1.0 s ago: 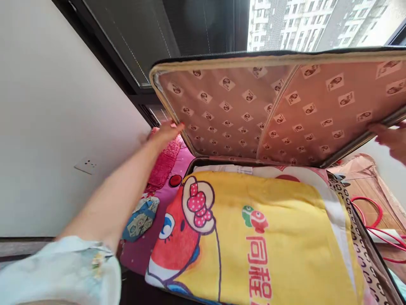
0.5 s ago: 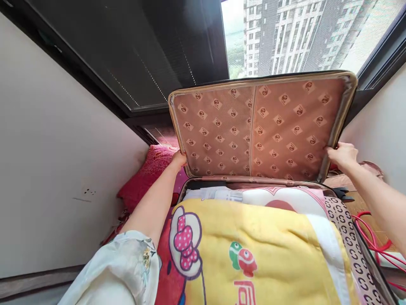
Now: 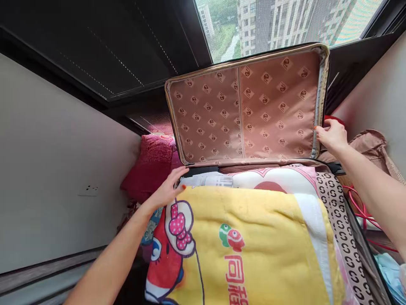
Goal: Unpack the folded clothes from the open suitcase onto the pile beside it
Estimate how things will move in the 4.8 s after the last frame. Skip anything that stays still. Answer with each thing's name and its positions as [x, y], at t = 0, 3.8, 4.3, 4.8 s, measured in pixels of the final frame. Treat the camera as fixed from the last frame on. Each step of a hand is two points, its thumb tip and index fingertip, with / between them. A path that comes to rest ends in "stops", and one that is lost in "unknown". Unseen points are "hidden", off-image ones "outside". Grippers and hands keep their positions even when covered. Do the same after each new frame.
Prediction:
pink-lined suitcase lid: [244, 110] [225, 126] stops
blue and white plaid cloth: [208, 180] [101, 237] [118, 246] [118, 246]
pink cartoon girl cloth: [279, 180] hidden hidden [108, 208]
left hand: [188, 184]/[188, 171] [74, 266]/[85, 257] unknown

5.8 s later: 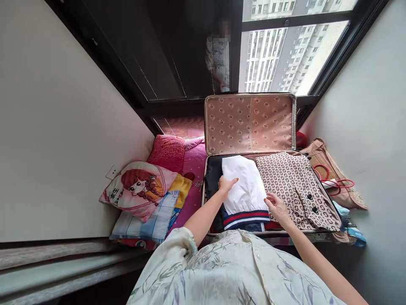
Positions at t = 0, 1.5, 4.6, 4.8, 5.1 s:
white garment with striped hem: [244, 191] [198, 188] [16, 219] stops
beige patterned garment with black buttons: [295, 191] [295, 191] [199, 215] [115, 214] [151, 211]
right hand: [265, 198]/[265, 194] [215, 200]/[218, 179] [174, 273]/[178, 221] [102, 203]/[122, 183] [131, 193]/[133, 187]

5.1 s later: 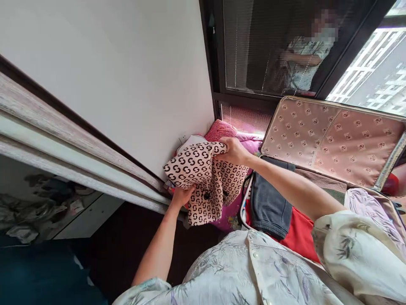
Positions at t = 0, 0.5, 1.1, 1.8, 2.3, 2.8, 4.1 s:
beige patterned garment with black buttons: [206, 178] [191, 161] [190, 150] stops
dark gray folded garment: [273, 199] [273, 199] [273, 199] [273, 196] [275, 196] [213, 173] [248, 178]
lilac garment: [374, 213] [374, 213] [374, 213] [374, 213] [374, 213] [374, 213] [371, 238]
left hand: [195, 183]/[196, 178] [170, 151]/[170, 152] [223, 184]/[225, 181] [256, 211]/[256, 201] [246, 215]/[238, 201] [198, 186]/[191, 175] [272, 205]/[268, 201]
right hand: [216, 157]/[220, 153] [198, 129]/[204, 127] [280, 195]/[284, 190] [284, 171]/[289, 168] [279, 191]/[281, 188] [250, 179]/[247, 166] [372, 228]/[398, 235]

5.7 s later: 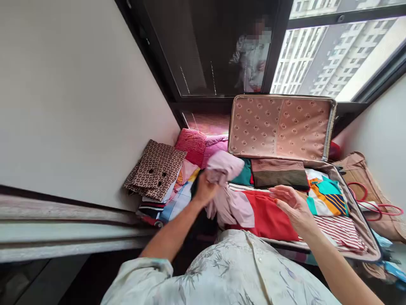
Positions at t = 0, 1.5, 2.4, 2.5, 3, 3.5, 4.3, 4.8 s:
lilac garment: [227, 186] [209, 158] stops
brown ribbed garment: [279, 175] [278, 170] [283, 164] [285, 162] [264, 215] [267, 215] [262, 214] [264, 218]
red folded garment: [270, 217] [270, 217] [270, 217] [270, 217] [270, 217] [263, 196] [258, 194] [258, 195]
left hand: [223, 176]/[222, 172] [263, 171]/[256, 168] [267, 166]/[265, 158] [266, 164]/[264, 156] [240, 218]/[233, 208] [249, 222]/[249, 208] [247, 221]/[240, 205] [248, 224]/[248, 207]
right hand: [275, 198]/[275, 190] [294, 172]/[297, 169] [299, 170]/[298, 163] [302, 169]/[303, 163] [286, 220]/[288, 218] [277, 218]/[281, 214] unknown

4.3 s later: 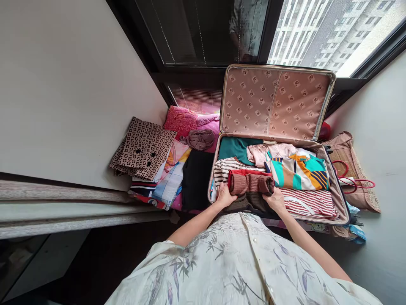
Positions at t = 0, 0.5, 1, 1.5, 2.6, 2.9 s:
brown ribbed garment: [250, 191] [253, 193] [190, 177] [190, 180] [197, 179] [197, 179]
red folded garment: [247, 173] [248, 173] [179, 155] hidden hidden hidden
left hand: [236, 197]/[231, 183] [237, 199]/[237, 185] [184, 191]/[179, 188] unknown

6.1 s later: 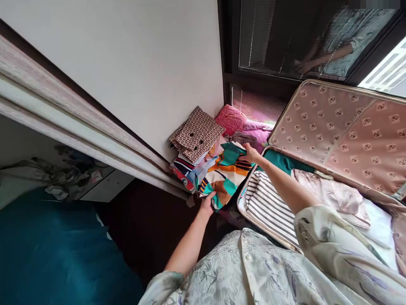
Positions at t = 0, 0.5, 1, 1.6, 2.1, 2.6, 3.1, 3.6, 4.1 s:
pale pink floral garment: [331, 197] [331, 197] [331, 197] [324, 190] [325, 189] [336, 200] [356, 220] [384, 289] [370, 268]
right hand: [240, 159]/[243, 147] [295, 194]/[301, 185] [341, 208]/[359, 211] [331, 191]/[336, 189] [332, 194]/[347, 193] unknown

